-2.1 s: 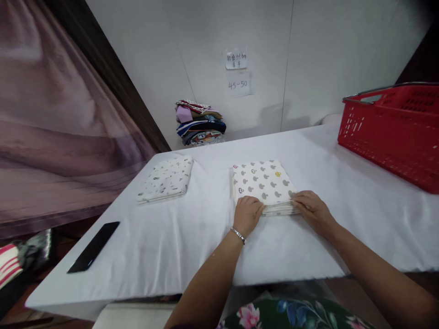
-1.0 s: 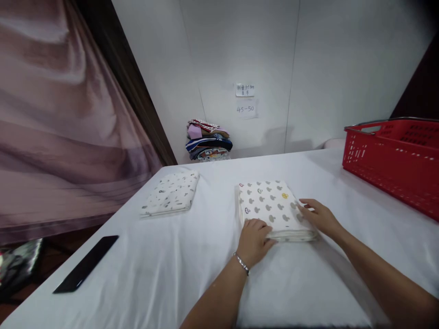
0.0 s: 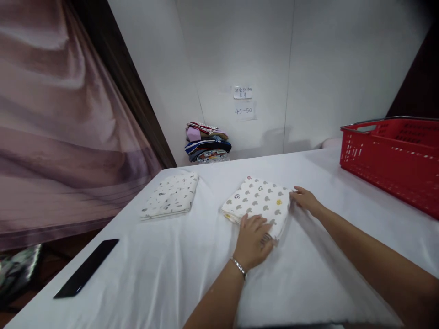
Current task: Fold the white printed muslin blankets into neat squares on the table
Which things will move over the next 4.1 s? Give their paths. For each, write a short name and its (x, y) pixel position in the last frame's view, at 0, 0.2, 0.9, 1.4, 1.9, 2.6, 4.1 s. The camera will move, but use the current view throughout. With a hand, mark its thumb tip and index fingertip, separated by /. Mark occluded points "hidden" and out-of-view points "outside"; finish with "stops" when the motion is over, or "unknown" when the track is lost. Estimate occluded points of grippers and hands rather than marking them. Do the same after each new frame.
left hand: (272, 241)/(272, 227) (282, 250)/(282, 233) (276, 241)/(279, 234) (277, 240)/(279, 234) (278, 241)/(280, 236) (280, 250)/(281, 235) (224, 209)/(222, 210)
right hand: (291, 192)/(292, 187) (292, 194)/(288, 188) (295, 195)/(285, 190) (292, 195)/(286, 189) (294, 193)/(289, 184) (271, 218)/(266, 209) (256, 247)/(246, 231)

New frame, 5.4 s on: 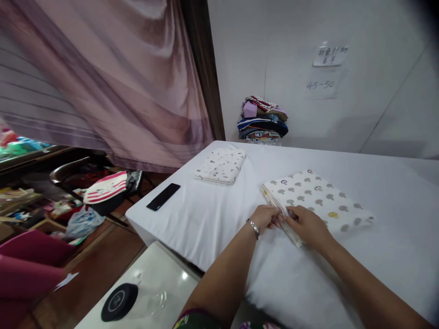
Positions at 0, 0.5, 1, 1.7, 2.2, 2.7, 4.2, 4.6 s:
left hand: (280, 210)/(281, 214) (281, 207)/(279, 211) (282, 203)/(277, 213) (278, 206)/(277, 211) (275, 203)/(271, 203) (277, 202)/(271, 199) (316, 245)/(320, 236) (280, 206)/(282, 205)
right hand: (285, 216)/(286, 218) (289, 217)/(285, 216) (288, 217)/(282, 215) (285, 222)/(281, 221) (287, 234)/(280, 220) (364, 223)/(361, 210) unknown

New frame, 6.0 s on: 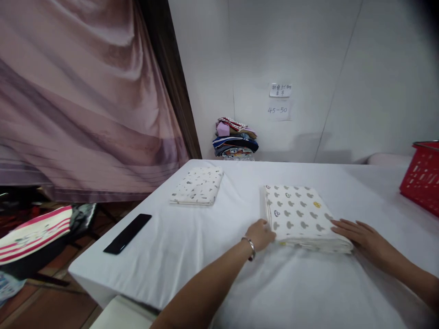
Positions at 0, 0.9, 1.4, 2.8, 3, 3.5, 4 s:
left hand: (270, 231)/(264, 220) (271, 229)/(270, 226) (272, 227)/(273, 234) (268, 205)/(267, 208) (270, 197)/(267, 203) (268, 195)/(266, 199) (267, 190)/(265, 195)
right hand: (344, 238)/(329, 230) (274, 201)/(272, 193) (273, 201)/(271, 194) (293, 243)/(281, 226) (306, 214)/(302, 204) (309, 219)/(306, 210) (308, 218)/(306, 210)

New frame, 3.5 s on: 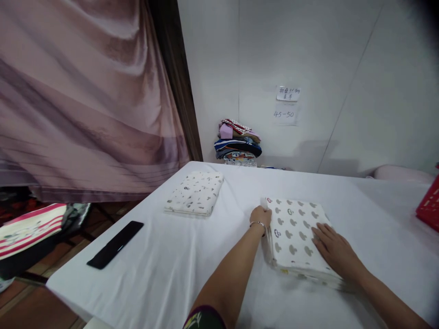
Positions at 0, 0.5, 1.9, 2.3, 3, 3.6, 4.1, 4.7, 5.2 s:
white muslin blanket with grey mouse print: (300, 236) (300, 235) (304, 235) (321, 242) (325, 242) stops
left hand: (270, 210)/(268, 213) (270, 204)/(267, 208) (273, 226)/(264, 219) (301, 255)/(290, 243) (303, 258)/(302, 261) (305, 262)/(307, 268) (303, 265)/(305, 267) (292, 231)/(291, 237) (287, 226)/(285, 226)
right hand: (315, 241)/(312, 229) (315, 241)/(312, 230) (333, 245)/(333, 231) (356, 239)/(350, 230) (314, 271)/(313, 270) (315, 269)/(313, 271) (312, 277)/(311, 272) (320, 278)/(312, 274) (316, 281)/(308, 270)

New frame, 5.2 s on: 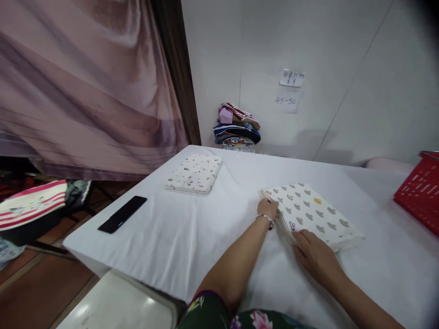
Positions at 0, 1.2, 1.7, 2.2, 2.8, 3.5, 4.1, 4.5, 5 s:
left hand: (277, 204)/(276, 204) (270, 196)/(271, 198) (268, 192)/(269, 196) unknown
right hand: (298, 244)/(292, 237) (301, 248)/(292, 239) (300, 249)/(290, 239) (301, 249)/(292, 238) (289, 212)/(284, 215) (279, 207)/(279, 211) (276, 209)/(276, 210) (282, 227)/(276, 215) (297, 257)/(288, 238)

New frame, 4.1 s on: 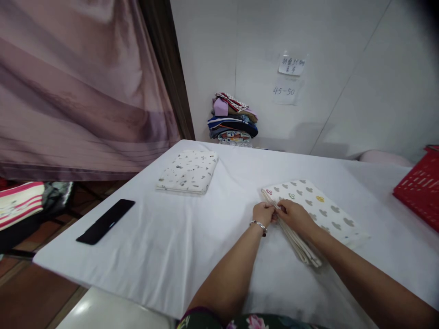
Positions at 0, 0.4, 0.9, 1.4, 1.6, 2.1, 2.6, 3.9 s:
white muslin blanket with grey mouse print: (312, 217) (315, 217) (315, 217) (312, 216) (312, 215) (310, 214) (311, 215) (313, 227)
left hand: (274, 208)/(276, 208) (274, 205)/(276, 209) (273, 194)/(273, 201) unknown
right hand: (278, 209)/(278, 210) (286, 230)/(279, 217) (302, 261)/(292, 242) (304, 259)/(290, 245) (304, 259)/(290, 246) (312, 265)/(301, 255) (317, 258)/(307, 237) (333, 207)/(330, 200)

